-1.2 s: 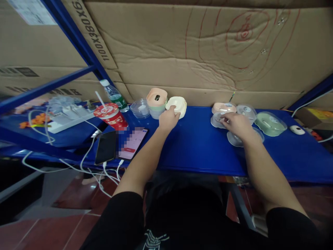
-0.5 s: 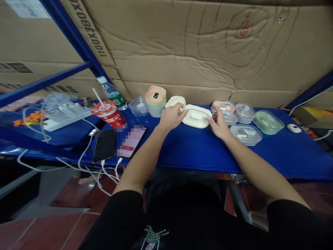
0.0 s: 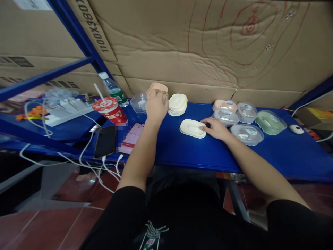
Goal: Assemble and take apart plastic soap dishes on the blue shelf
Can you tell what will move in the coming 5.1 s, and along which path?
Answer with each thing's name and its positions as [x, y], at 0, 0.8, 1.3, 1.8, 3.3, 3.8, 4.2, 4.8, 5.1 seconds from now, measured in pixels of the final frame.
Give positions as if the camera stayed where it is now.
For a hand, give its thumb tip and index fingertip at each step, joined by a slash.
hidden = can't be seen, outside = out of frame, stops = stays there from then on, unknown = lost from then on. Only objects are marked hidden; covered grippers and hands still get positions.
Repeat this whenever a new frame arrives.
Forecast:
cream soap dish base: [193, 128] [194, 132] [194, 135] [194, 135] hidden hidden hidden hidden hidden
pink slotted soap tray: [157, 90] [161, 92] [183, 94] [195, 129] stops
clear soap dish lid: [139, 103] [139, 103] [139, 103] [139, 103] [141, 101] [148, 77] [197, 111] [194, 128] [194, 127]
left hand: [166, 100]/[167, 94] [162, 103]/[161, 95] [177, 96]/[171, 87] [189, 120]/[187, 122] [145, 104]/[143, 97] [148, 84]/[140, 77] [188, 102]/[188, 100] [190, 123]/[190, 121] [190, 125]/[190, 120]
right hand: [201, 127]/[200, 124] [200, 128]/[198, 122] [202, 121]/[206, 106] [203, 120]/[204, 123] [202, 120]/[201, 124] [204, 117]/[203, 116] [211, 115]/[206, 115] [202, 121]/[210, 133] [200, 122]/[209, 132]

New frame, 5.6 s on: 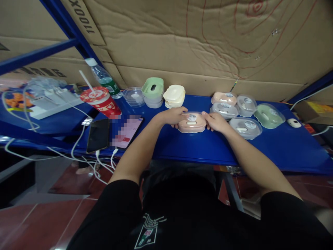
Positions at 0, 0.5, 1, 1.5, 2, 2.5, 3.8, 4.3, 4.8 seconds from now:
cream soap dish base: [174, 94] [174, 94] [175, 94] [191, 97] [190, 122] [189, 121] [189, 128] hidden hidden
pink slotted soap tray: [191, 124] [202, 104] [204, 102] stops
green slotted soap tray: [152, 87] [152, 87] [152, 87] [152, 87] [152, 87] [156, 87] [191, 119] stops
clear soap dish lid: [191, 121] [202, 103] [204, 100] stops
left hand: [189, 119]/[189, 114] [198, 107]/[196, 104] [179, 106]/[179, 97] [180, 93]/[179, 87] [177, 100]/[175, 93] [159, 96]/[155, 90] [184, 113]/[179, 115] [183, 118]/[180, 121] [184, 118]/[178, 118]
right hand: [201, 111]/[206, 125] [196, 120]/[195, 114] [198, 120]/[199, 113] [201, 113]/[205, 101] [198, 121]/[206, 126] [198, 121]/[205, 126] [199, 125]/[202, 120] stops

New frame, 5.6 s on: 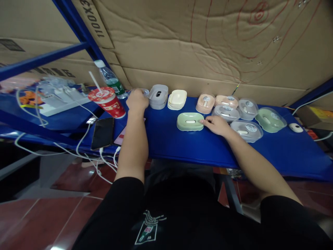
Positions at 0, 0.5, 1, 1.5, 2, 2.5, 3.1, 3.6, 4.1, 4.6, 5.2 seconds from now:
cream soap dish base: [177, 99] [177, 99] [177, 99] [177, 99] [177, 99] [177, 99] [177, 99] [178, 98] [193, 107] [190, 125] [190, 125]
green slotted soap tray: [190, 122] [191, 121] [191, 121] [191, 122] [192, 121] [193, 121] [230, 127] [243, 132] stops
gray slotted soap tray: [159, 94] [159, 94] [159, 94] [159, 94] [159, 94] [159, 94] [159, 94] [159, 94] [159, 94] [159, 91] [173, 84]
clear soap dish lid: [139, 94] [143, 77] [197, 104] [190, 118] [191, 118] [193, 119] [230, 125] [243, 130] stops
gray soap dish with clear lid: [247, 131] [247, 131] [247, 131] [247, 131] [247, 131] [247, 131] [256, 133] [272, 139] stops
left hand: [147, 96]/[145, 93] [139, 82]/[138, 80] [189, 97]/[188, 97] [185, 110]/[179, 122] [186, 111]/[182, 118] [191, 110]/[184, 119] [191, 109]/[191, 106] [177, 107]/[178, 104] [183, 100]/[182, 95] [172, 101]/[169, 95] [171, 91]/[166, 83]
right hand: [199, 119]/[209, 127] [200, 119]/[207, 126] [203, 115]/[207, 103] [199, 119]/[204, 121] [200, 121]/[201, 118] [202, 119]/[207, 108] [194, 129]/[193, 120] [202, 122]/[208, 124] [200, 116]/[207, 103] [199, 120]/[200, 117] [201, 117]/[205, 109]

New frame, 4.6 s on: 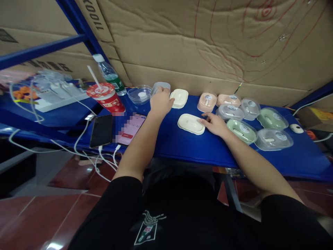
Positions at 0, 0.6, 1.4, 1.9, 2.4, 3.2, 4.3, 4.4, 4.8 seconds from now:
gray slotted soap tray: [161, 89] [175, 82] [193, 123] [192, 122] [191, 122] [191, 123] [192, 122] [193, 122] [216, 123]
clear soap dish lid: [139, 94] [139, 94] [139, 94] [141, 92] [159, 98] [197, 112] [193, 119] [194, 118] [216, 121]
left hand: [173, 99]/[170, 93] [172, 89]/[168, 80] [189, 115]/[184, 116] [149, 98]/[146, 97] unknown
right hand: [200, 120]/[201, 116] [202, 116]/[206, 109] [198, 124]/[209, 133] [198, 121]/[207, 131] [198, 121]/[207, 130] [202, 116]/[207, 110] [199, 116]/[202, 116] [200, 115]/[203, 115] [191, 130]/[189, 123]

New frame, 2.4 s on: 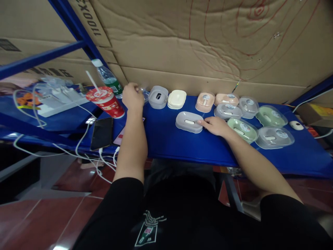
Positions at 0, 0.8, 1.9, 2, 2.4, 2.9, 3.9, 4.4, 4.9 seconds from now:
cream soap dish base: [177, 99] [177, 99] [177, 99] [177, 99] [177, 99] [176, 96] [188, 109] [183, 121] [183, 121]
gray slotted soap tray: [189, 122] [190, 123] [191, 122] [192, 122] [214, 122] [221, 123] [228, 126] stops
clear soap dish lid: [157, 100] [195, 112] [191, 119] [192, 118] [214, 120] [221, 121] [229, 124] stops
right hand: [197, 120]/[206, 129] [200, 116]/[205, 110] [197, 116]/[200, 116] [198, 115]/[202, 114] [188, 130]/[187, 123] [189, 129]/[190, 125] [193, 122]/[195, 110] [191, 131]/[189, 127] [191, 131]/[189, 127]

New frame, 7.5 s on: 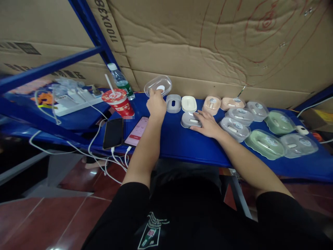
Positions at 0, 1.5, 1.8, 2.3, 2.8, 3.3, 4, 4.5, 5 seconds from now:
cream soap dish base: [189, 103] [189, 103] [189, 103] [189, 103] [189, 103] [189, 103] [189, 103] [200, 109] [190, 120]
gray slotted soap tray: [191, 120] [193, 120] [192, 121] [192, 121] [192, 120] [198, 121] [214, 118] [214, 122] [214, 122]
clear soap dish lid: [158, 86] [193, 117] [193, 118] [192, 118] [193, 117] [198, 119] [215, 116] [214, 120] [214, 120]
left hand: [161, 97]/[163, 92] [187, 109]/[184, 114] [187, 110]/[183, 116] [188, 111]/[183, 118] [188, 111]/[186, 111] [197, 113]/[197, 115] [197, 115]/[198, 111] [193, 116]/[190, 116] [179, 110]/[178, 107]
right hand: [190, 128]/[193, 114] [197, 127]/[193, 109] [194, 127]/[193, 111] [193, 129]/[193, 111] [196, 127]/[195, 110] [199, 127]/[197, 110] [200, 127]/[197, 118] [187, 134]/[181, 126] [188, 137]/[181, 129]

